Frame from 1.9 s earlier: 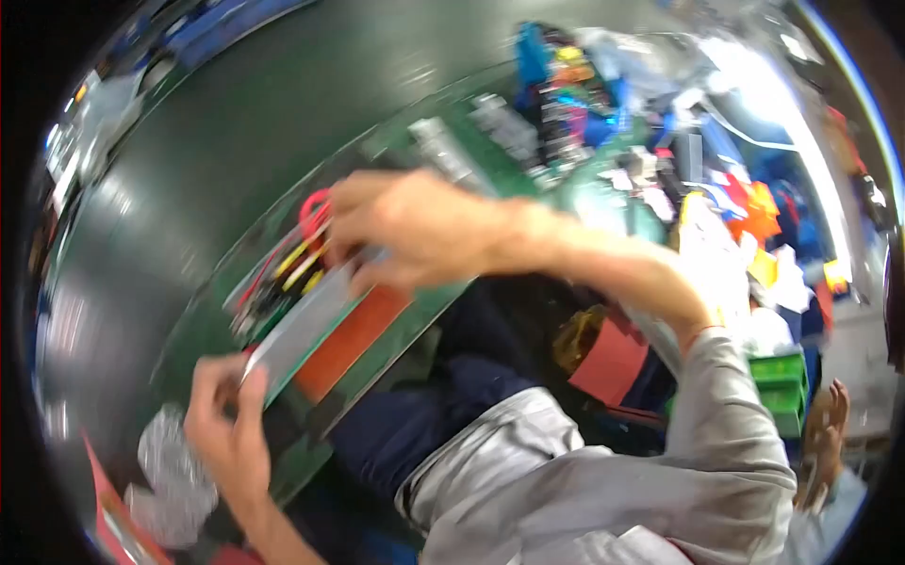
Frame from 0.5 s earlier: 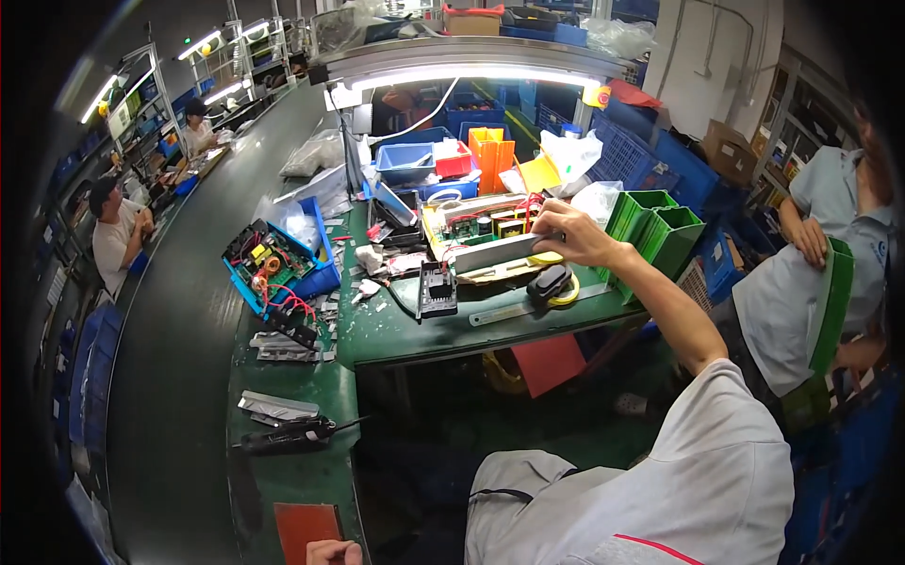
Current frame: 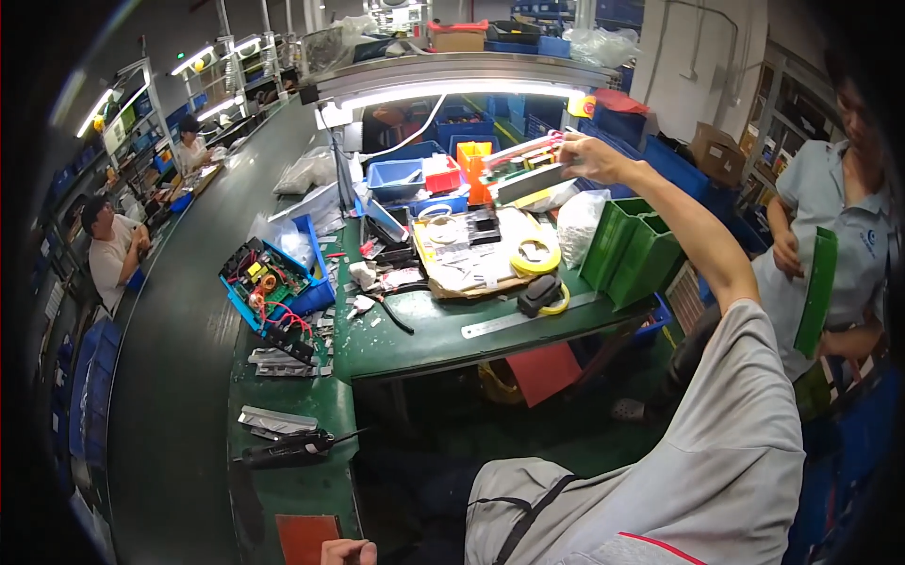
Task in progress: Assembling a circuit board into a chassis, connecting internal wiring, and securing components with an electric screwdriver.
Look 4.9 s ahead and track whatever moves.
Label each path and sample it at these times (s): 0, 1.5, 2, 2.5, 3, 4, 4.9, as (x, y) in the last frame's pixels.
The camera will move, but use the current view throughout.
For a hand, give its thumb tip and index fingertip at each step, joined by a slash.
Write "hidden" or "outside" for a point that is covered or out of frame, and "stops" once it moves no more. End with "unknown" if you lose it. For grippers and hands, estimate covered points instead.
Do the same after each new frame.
silver chassis with circuit board: (525, 169) (569, 211) (570, 204) (560, 204) stops
left hand: (361, 549)/(359, 550) (356, 536)/(350, 536) (315, 543)/(301, 539) (296, 553)/outside (392, 446)/(393, 408) outside outside
right hand: (562, 176)/(561, 162) (604, 209)/(601, 204) (569, 166)/(573, 161) (383, 373)/(376, 359) (284, 489)/(276, 487) (323, 488)/(343, 484) (466, 469)/(453, 475)

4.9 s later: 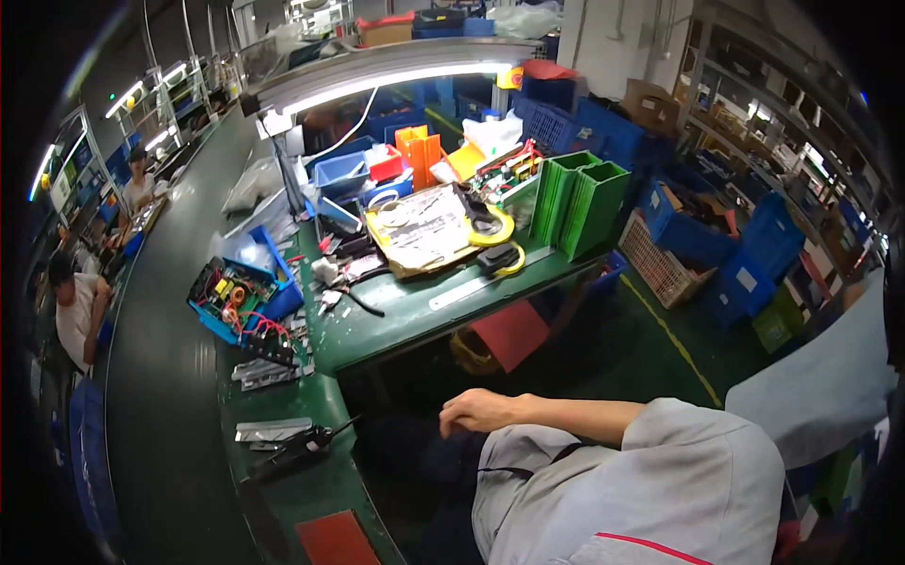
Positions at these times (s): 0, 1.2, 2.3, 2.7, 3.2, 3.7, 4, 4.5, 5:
blue chassis with circuit board: (233, 299) (233, 299) (233, 299) (233, 299) (233, 299) (229, 282) (216, 276) (265, 495) outside
orange rectangular pad: (337, 541) (337, 541) (337, 541) (337, 541) (337, 541) (337, 541) (334, 544) outside outside
left hand: outside outside outside outside outside outside (372, 555)/(303, 561) outside outside
right hand: (455, 425)/(444, 434) (508, 212)/(506, 216) (468, 318)/(485, 326) (427, 353)/(451, 350) (253, 250)/(267, 250) (245, 249)/(254, 259) (232, 237)/(232, 242) (240, 460)/(239, 456) (285, 562)/(276, 559)

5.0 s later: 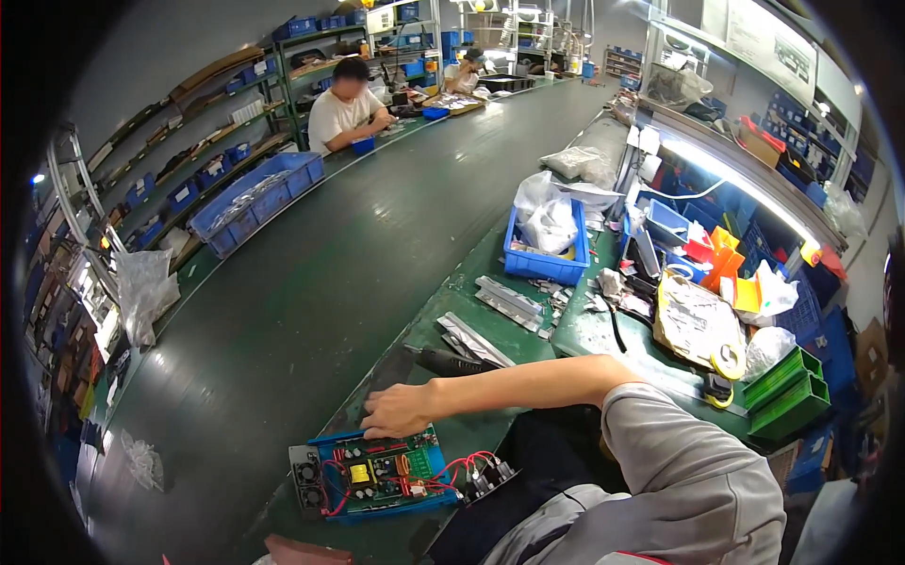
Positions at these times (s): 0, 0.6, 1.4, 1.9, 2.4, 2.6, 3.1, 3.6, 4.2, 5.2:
blue chassis with circuit board: (382, 473) (393, 465) (393, 459) (384, 470) (386, 468) (390, 466) (399, 459) (395, 451) (393, 453) (387, 453)
orange rectangular pad: (307, 552) (503, 452) (588, 230) (572, 238) stops
left hand: outside (498, 504)/(470, 447) (385, 513)/(370, 495) (365, 526)/(351, 508) (366, 519)/(350, 513) (404, 522)/(385, 524) (352, 473)/(339, 457) (352, 459)/(346, 450) (356, 456)/(349, 449) (341, 479)/(335, 462)
right hand: (368, 440)/(357, 428) (517, 414)/(500, 404) (616, 232)/(620, 243) (532, 445)/(527, 461) (508, 447)/(506, 437) (493, 396)/(484, 380) (486, 406)/(486, 369) (488, 408)/(493, 370) (461, 392)/(449, 364) (447, 402)/(444, 364)

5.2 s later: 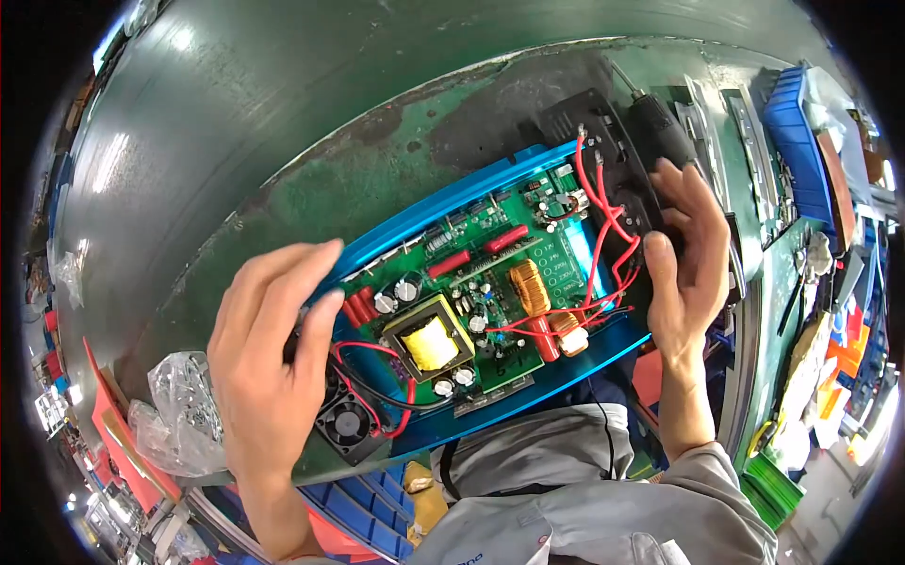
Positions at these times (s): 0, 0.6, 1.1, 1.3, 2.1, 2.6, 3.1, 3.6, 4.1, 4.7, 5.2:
blue chassis with circuit board: (478, 299) (472, 306) (460, 290) (457, 282) stops
metal tweezers: hidden hidden hidden hidden hidden (317, 434) (273, 440) (267, 434) (273, 482) (413, 497) (415, 451)
small metal piece: hidden hidden hidden hidden hidden hidden hidden hidden (348, 452) (521, 442) (500, 400)
bunch of long silver strips: (706, 148) (706, 148) (706, 148) (706, 148) (698, 148) (752, 139) (741, 151) stops
left hand: (326, 298)/(325, 254) (340, 286)/(335, 254) (316, 286)/(317, 254) (318, 283)/(315, 248) (314, 422)/(305, 411) (320, 425)/(307, 418) (287, 422)/(292, 408) (290, 413)/(285, 397) (294, 458)/(282, 441) (429, 480)/(414, 443) (433, 435)/(421, 420)
right hand: (644, 242)/(685, 174) (550, 376)/(532, 373) (523, 372)/(523, 370) (527, 375)/(525, 366) (673, 145)/(695, 92) (722, 100)/(723, 59) (265, 399)/(243, 399) (217, 375)/(208, 374) (359, 459)/(349, 443) (541, 442)/(522, 429) (643, 344)/(652, 330)

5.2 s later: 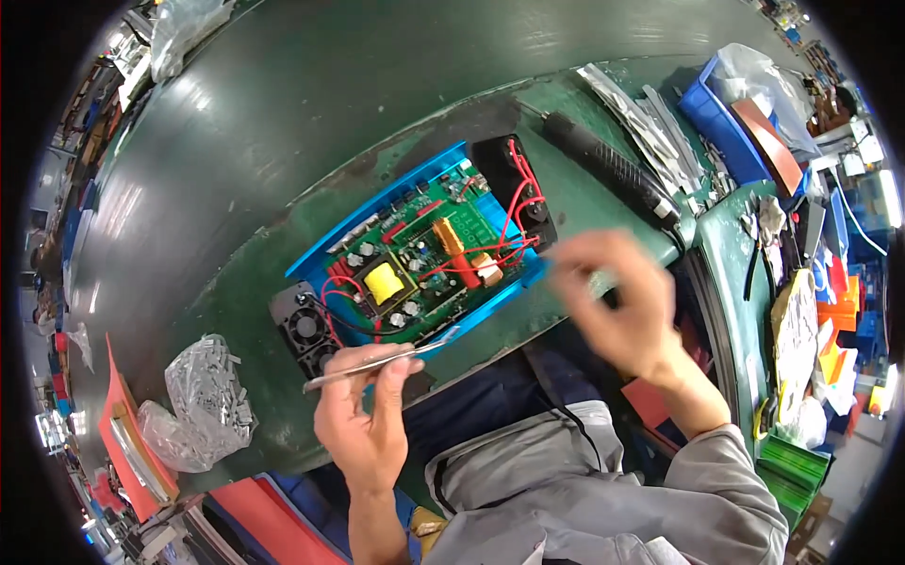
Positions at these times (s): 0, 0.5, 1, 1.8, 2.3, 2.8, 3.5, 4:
black electric screwdriver: (609, 168) (613, 189) (575, 365) (498, 398) (517, 416) (537, 419) (522, 422) (516, 421)
metal tweezers: (376, 364) (410, 359) (366, 342) (352, 336) (398, 356) (406, 371) (323, 416) (371, 420)
small metal piece: (448, 335) (455, 316) hidden hidden (448, 321) (449, 318) hidden hidden
left hand: (394, 363)/(386, 352) (422, 347)/(413, 337) (380, 328)/(375, 314) (369, 322)/(358, 311) (406, 345)/(403, 337) (420, 352)/(410, 344) (352, 392)/(348, 365) (387, 394)/(368, 379)
right hand: (560, 277)/(554, 255) (644, 238)/(668, 199) (569, 435)/(574, 409) (528, 439)/(520, 397) (555, 423)/(522, 438) (581, 408)/(521, 465) (532, 476)/(523, 446) (529, 470)/(520, 450)

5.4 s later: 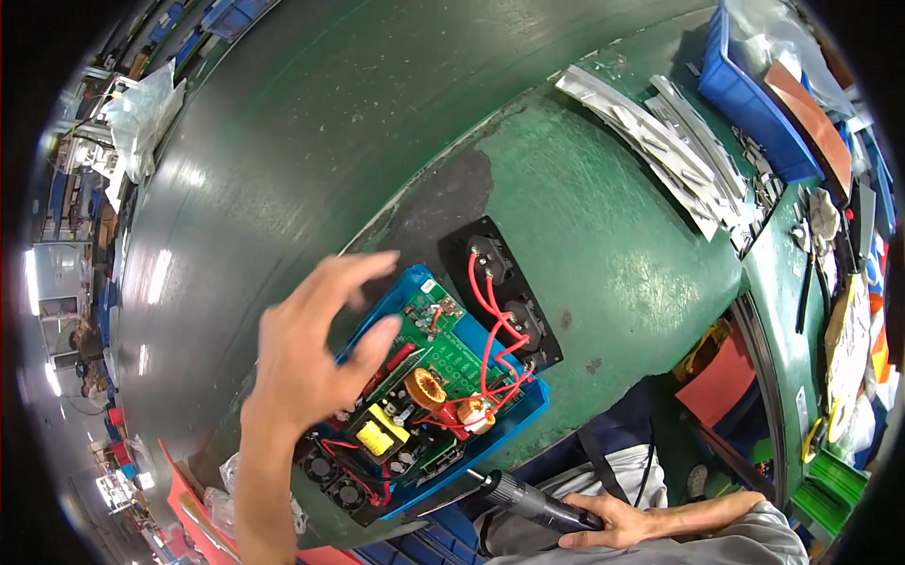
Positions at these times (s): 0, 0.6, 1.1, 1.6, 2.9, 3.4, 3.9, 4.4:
black electric screwdriver: (540, 507) (541, 512) (540, 514) (549, 511) (552, 507) (522, 492) (598, 484) (611, 286)
metal tweezers: hidden (371, 294) (381, 291) (391, 513) (452, 515) hidden hidden hidden
left hand: (384, 319)/(384, 271) (410, 288)/(415, 283) (420, 283)/(419, 280) (374, 471)/(371, 466) (450, 494)/(428, 471) (420, 493)/(411, 477) (385, 501)/(381, 495) (294, 489)/(284, 486)
right hand: (558, 546)/(556, 524) (556, 551)/(553, 526) (559, 553)/(550, 522) (562, 550)/(559, 526) (588, 523)/(564, 530) (561, 491)/(537, 513) (611, 518)/(602, 481) (621, 327)/(642, 265)

